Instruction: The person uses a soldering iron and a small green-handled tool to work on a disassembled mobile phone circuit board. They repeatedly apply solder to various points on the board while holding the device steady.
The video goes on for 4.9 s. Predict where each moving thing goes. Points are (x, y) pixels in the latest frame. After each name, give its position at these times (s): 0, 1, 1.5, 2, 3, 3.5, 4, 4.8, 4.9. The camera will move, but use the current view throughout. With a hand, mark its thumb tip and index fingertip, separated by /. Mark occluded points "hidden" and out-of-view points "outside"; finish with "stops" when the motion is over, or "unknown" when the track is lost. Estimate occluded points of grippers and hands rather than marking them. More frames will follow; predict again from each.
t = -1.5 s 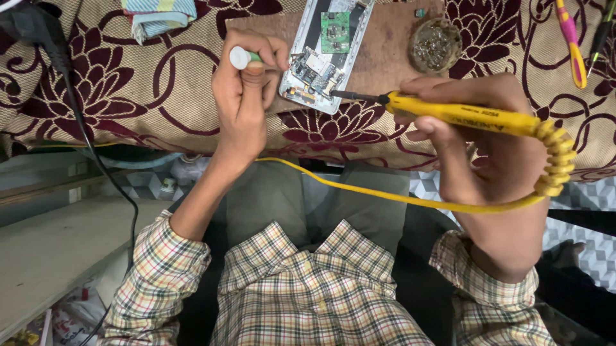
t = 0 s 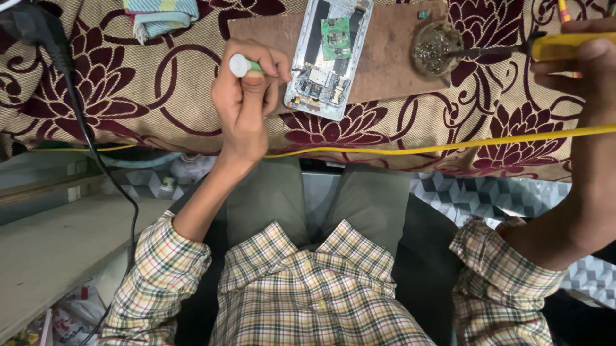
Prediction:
yellow soldering iron: (573, 46) (560, 46) (522, 98) (440, 116) (430, 116) (429, 114) (428, 110) (436, 102) (436, 102)
right hand: (604, 69)/(570, 58) (587, 82)/(557, 63) (540, 103)/(515, 86) (423, 115)/(433, 105) (406, 106)/(416, 94) (405, 107)/(423, 93) (409, 104)/(422, 94) (420, 95)/(432, 86) (418, 96)/(432, 86)

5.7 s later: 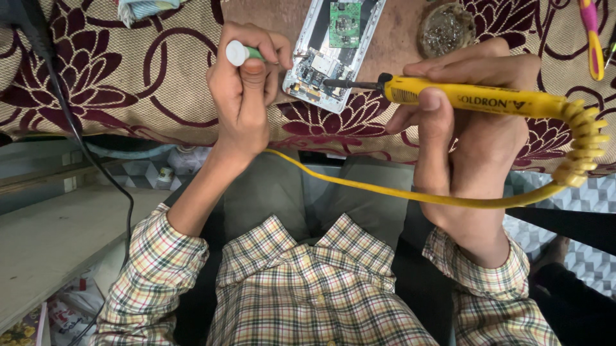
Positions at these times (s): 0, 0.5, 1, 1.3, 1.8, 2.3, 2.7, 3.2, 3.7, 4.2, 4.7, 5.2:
yellow soldering iron: (452, 96) (453, 97) (454, 95) (456, 94) (455, 93) (567, 60) (599, 27) (590, 31) (586, 38) (597, 32) (591, 30) (601, 36)
right hand: (431, 91)/(446, 79) (428, 90)/(445, 83) (431, 89)/(444, 81) (435, 86)/(449, 78) (433, 89)/(449, 80) (558, 92)/(541, 75) outside/(589, 49) outside/(583, 45) outside/(584, 48) outside/(586, 45) outside/(578, 38) outside/(585, 36)

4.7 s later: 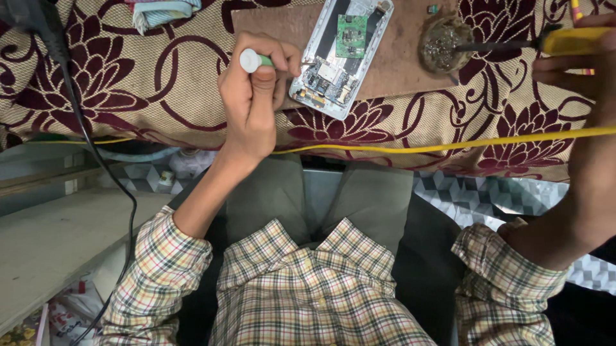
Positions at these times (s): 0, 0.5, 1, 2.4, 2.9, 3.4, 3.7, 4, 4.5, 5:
yellow soldering iron: (582, 41) (591, 48) (499, 97) (490, 102) (489, 99) (493, 92) stops
right hand: (611, 67)/(570, 49) (607, 108)/(577, 47) (491, 86)/(493, 82) (471, 96)/(485, 87) (466, 95)/(481, 88) (478, 95)/(490, 86) (476, 98)/(494, 88) (478, 95)/(496, 84) (475, 90)/(488, 85) (475, 95)/(490, 84)

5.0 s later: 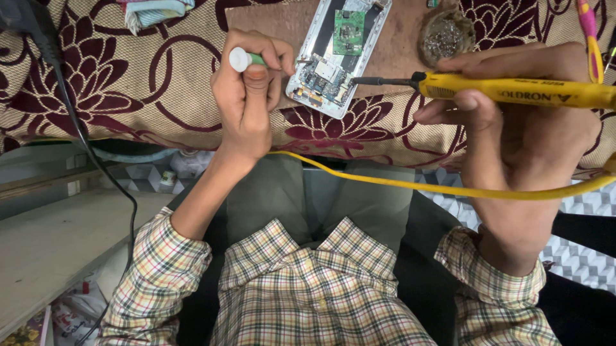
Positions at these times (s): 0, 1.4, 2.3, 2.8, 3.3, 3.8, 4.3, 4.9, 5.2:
yellow soldering iron: (492, 89) (493, 84) (492, 82) (493, 86) (578, 54) (578, 34) (575, 40) (471, 120) (455, 121)
right hand: (472, 92)/(487, 81) (476, 91)/(492, 80) (479, 89)/(488, 78) (480, 90)/(485, 78) (593, 84)/(562, 55) (605, 75)/(565, 51) (606, 66)/(568, 51) (446, 107)/(463, 93) (429, 116)/(449, 101)

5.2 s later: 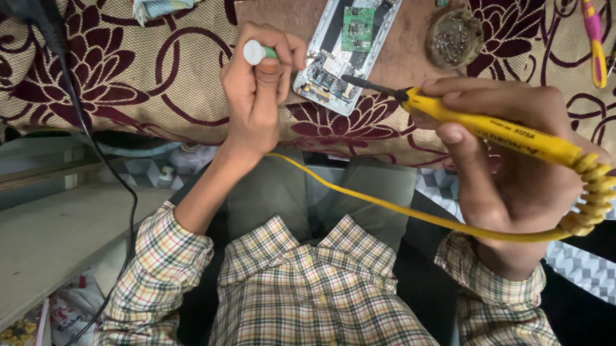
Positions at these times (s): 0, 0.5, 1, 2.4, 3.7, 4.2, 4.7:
yellow soldering iron: (474, 121) (462, 123) (468, 109) (466, 111) (465, 116) stops
right hand: (447, 116)/(468, 101) (434, 115)/(450, 100) (437, 106)/(457, 84) (440, 105)/(453, 95) (433, 108)/(449, 89) stops

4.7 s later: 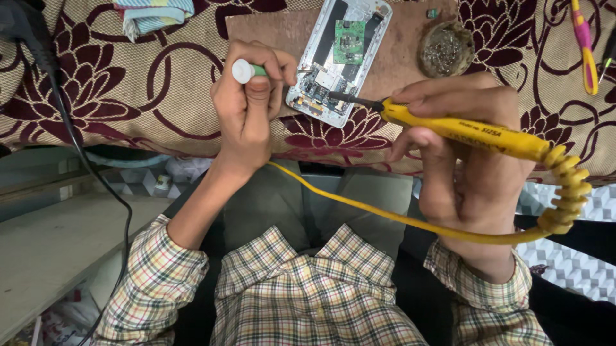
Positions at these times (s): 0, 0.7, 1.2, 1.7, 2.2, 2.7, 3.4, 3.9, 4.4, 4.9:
yellow soldering iron: (448, 127) (449, 123) (448, 123) (449, 122) (448, 122) (447, 120) (448, 116) stops

